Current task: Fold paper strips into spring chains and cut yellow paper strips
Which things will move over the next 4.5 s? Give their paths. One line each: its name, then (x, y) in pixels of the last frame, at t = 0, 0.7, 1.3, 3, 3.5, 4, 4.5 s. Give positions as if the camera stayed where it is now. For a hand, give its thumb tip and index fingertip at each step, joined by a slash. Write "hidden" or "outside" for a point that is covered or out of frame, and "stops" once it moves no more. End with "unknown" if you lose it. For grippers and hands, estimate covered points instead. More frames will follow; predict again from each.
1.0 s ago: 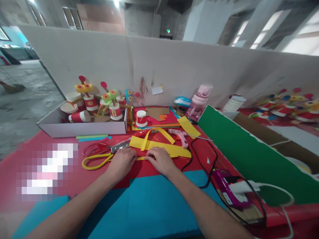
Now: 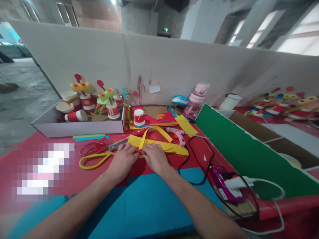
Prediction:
long narrow yellow paper strip: (141, 156) (145, 156) (147, 156) (151, 153) (150, 168) (152, 165) (175, 158)
left hand: (138, 158)/(137, 159) (139, 161)/(138, 161) (139, 162)/(144, 157) (139, 158)/(138, 160) (132, 163)/(141, 161) (122, 144)/(128, 137) (121, 148)/(127, 146)
right hand: (143, 154)/(143, 155) (160, 153)/(162, 154) (161, 154)/(165, 155) (169, 120)/(170, 127) (144, 133)/(136, 153) (136, 145)/(134, 151) (146, 147)/(136, 142)

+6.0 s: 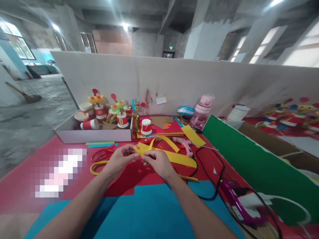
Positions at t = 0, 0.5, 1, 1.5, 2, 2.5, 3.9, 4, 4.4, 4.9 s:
long narrow yellow paper strip: (181, 177) (180, 177) (181, 180) (181, 180) (183, 181) (185, 183) (141, 156) (140, 156) (142, 150) (133, 137)
left hand: (140, 154)/(140, 149) (141, 153)/(139, 157) (141, 154)/(139, 158) (141, 153)/(138, 159) (140, 152)/(140, 157) (139, 151)/(136, 156) (136, 151)/(133, 155) (133, 148)/(131, 152) (129, 148)/(130, 143) (125, 141)/(123, 141)
right hand: (142, 156)/(139, 156) (140, 158)/(138, 159) (138, 158)/(137, 161) (138, 159)/(138, 162) (139, 158)/(137, 159) (139, 158)/(138, 160) (141, 159)/(143, 163) (142, 159)/(144, 163) (146, 155)/(146, 159) (146, 152)/(144, 152)

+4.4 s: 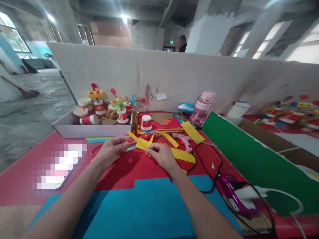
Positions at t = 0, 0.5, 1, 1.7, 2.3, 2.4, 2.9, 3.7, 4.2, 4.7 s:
long narrow yellow paper strip: (142, 145) (133, 132) (154, 138) (144, 149) (143, 151) (143, 151) (142, 156) (142, 158) (151, 144) (139, 145)
left hand: (129, 143)/(130, 138) (125, 136)/(123, 136) (144, 155)/(144, 149) (146, 156)/(145, 164) (147, 156)/(146, 162) (147, 156)/(146, 162) (146, 154)/(147, 159) (147, 157)/(147, 163) (138, 153)/(137, 158) (123, 147)/(128, 148)
right hand: (146, 150)/(146, 154) (146, 146)/(144, 147) (153, 139)/(153, 144) (145, 146)/(143, 148) (143, 148)/(142, 151) (145, 147)/(143, 149) (145, 147)/(144, 148) (150, 144)/(146, 143) (162, 133)/(157, 135) (162, 140)/(162, 142)

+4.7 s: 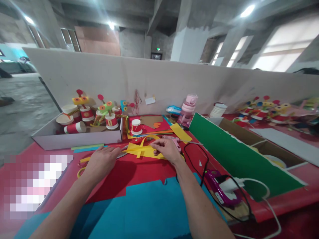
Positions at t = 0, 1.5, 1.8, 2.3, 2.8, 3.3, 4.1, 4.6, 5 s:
long narrow yellow paper strip: (129, 151) (133, 161) (133, 162) (126, 155) (128, 162) (129, 164) (124, 169) (124, 178) (130, 171)
left hand: (112, 155)/(118, 154) (131, 163)/(134, 161) (129, 162)/(131, 165) (124, 157)/(125, 159) (133, 157)/(133, 160) (134, 161)/(132, 165) (135, 156)/(134, 158) (137, 162)/(134, 163) (138, 163)/(135, 168)
right hand: (151, 143)/(152, 145) (134, 162)/(132, 164) (134, 162)/(132, 164) (147, 148)/(145, 150) (131, 155)/(130, 159) (139, 148)/(142, 152) (132, 151)/(132, 155) (133, 153)/(135, 158) (140, 148)/(143, 153)

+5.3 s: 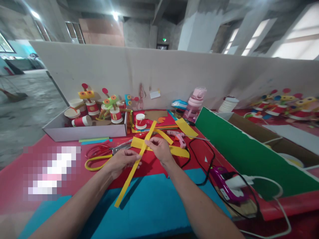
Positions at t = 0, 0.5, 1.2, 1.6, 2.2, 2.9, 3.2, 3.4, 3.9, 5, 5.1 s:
long narrow yellow paper strip: (137, 163) (137, 163) (140, 161) (150, 147) (156, 142) (158, 141) (157, 133) (153, 129) (152, 136) (133, 127) (139, 131)
left hand: (143, 156)/(141, 158) (143, 160)/(141, 164) (143, 162)/(141, 166) (143, 163)/(141, 167) (141, 163)/(139, 166) (140, 158)/(135, 162) (137, 150)/(133, 155) (136, 149)/(133, 154) (129, 153)/(125, 157) (116, 146)/(113, 151) (123, 147)/(120, 151)
right hand: (145, 140)/(148, 146) (144, 141)/(147, 146) (147, 139)/(150, 145) (159, 131)/(161, 139) (167, 128)/(167, 135) (171, 127)/(171, 134) (175, 126)/(168, 129) (144, 141)/(142, 145) (151, 134)/(152, 142) (165, 130)/(162, 132) (147, 140)/(146, 140)

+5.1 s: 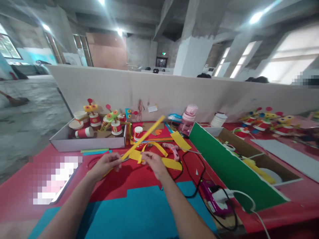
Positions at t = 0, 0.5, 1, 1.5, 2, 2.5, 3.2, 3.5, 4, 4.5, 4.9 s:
long narrow yellow paper strip: (137, 145) (144, 153) (144, 152) (137, 150) (138, 155) (133, 195) (130, 195) (130, 195) (130, 195) (130, 195) (128, 188)
wide yellow paper strip: (163, 162) (163, 162) (163, 162) (163, 162) (163, 162) (152, 160) (144, 143) (147, 149) (137, 148) (124, 146) (104, 143)
left hand: (122, 160)/(119, 164) (130, 162)/(128, 162) (126, 156)/(125, 165) (117, 153)/(116, 161) (96, 153)/(96, 160) (131, 153)/(127, 157) (124, 145)/(124, 147) (135, 159)/(132, 162) (127, 156)/(126, 157) unknown
right hand: (144, 154)/(143, 154) (139, 154)/(139, 157) (148, 150)/(148, 155) (163, 144)/(164, 150) (166, 146)/(166, 149) (155, 158)/(158, 164) (138, 155)/(131, 153) (151, 144)/(144, 147) (164, 141)/(158, 141) (140, 169)/(134, 167) (135, 184)/(133, 186)

